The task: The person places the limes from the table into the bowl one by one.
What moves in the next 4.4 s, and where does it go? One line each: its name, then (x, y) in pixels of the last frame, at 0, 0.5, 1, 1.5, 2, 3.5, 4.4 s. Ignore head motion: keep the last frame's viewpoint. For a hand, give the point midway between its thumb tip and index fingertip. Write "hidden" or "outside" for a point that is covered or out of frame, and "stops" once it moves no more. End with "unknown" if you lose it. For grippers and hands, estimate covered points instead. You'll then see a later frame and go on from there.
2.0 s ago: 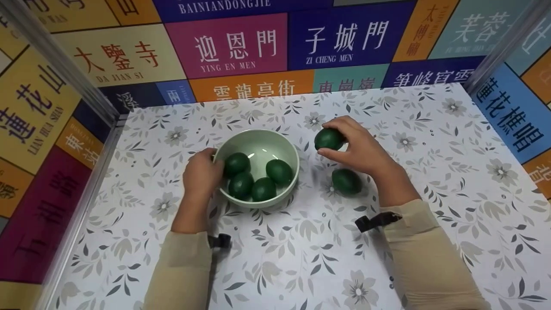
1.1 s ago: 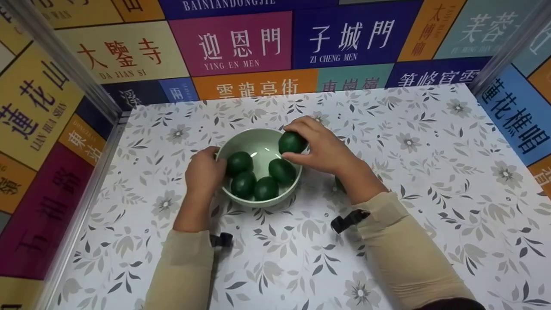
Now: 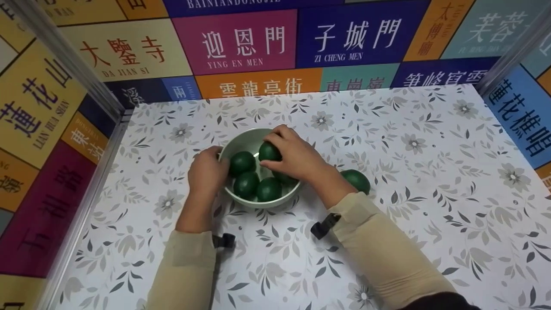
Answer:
right hand: (268, 148) (265, 148) (266, 151) (267, 150) (268, 150) (278, 150) (304, 154)

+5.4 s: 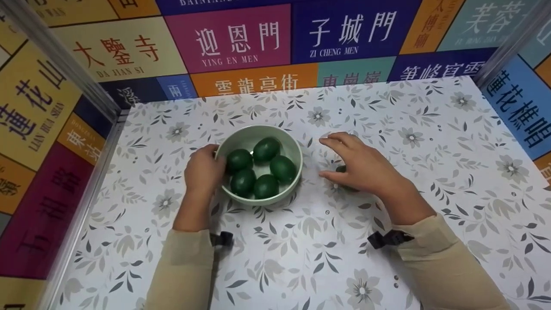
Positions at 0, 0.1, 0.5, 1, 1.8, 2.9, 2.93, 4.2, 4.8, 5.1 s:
green lime: (347, 177) (347, 177) (347, 177) (347, 177) (348, 177) (347, 177) (347, 177) (347, 175) (343, 169) (341, 167)
right hand: (324, 154) (326, 155) (332, 158) (339, 165) (343, 171) (345, 175) (345, 175) (345, 174) (340, 168) (338, 165)

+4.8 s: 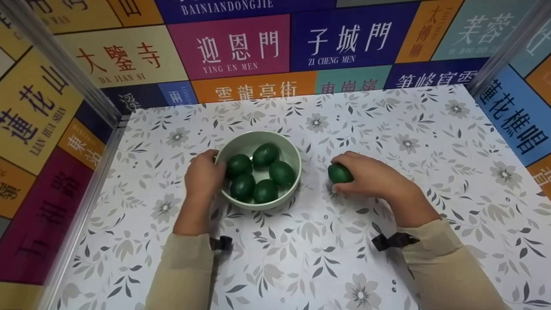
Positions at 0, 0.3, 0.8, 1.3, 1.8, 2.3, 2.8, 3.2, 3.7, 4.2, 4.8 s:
green lime: (341, 174) (339, 172) (334, 169) (324, 163) (313, 161) (295, 161) (278, 161) (268, 161) (263, 166) (259, 169) (258, 170)
right hand: (338, 173) (336, 171) (330, 165) (319, 159) (308, 157) (290, 158) (275, 156) (268, 158) (260, 163) stops

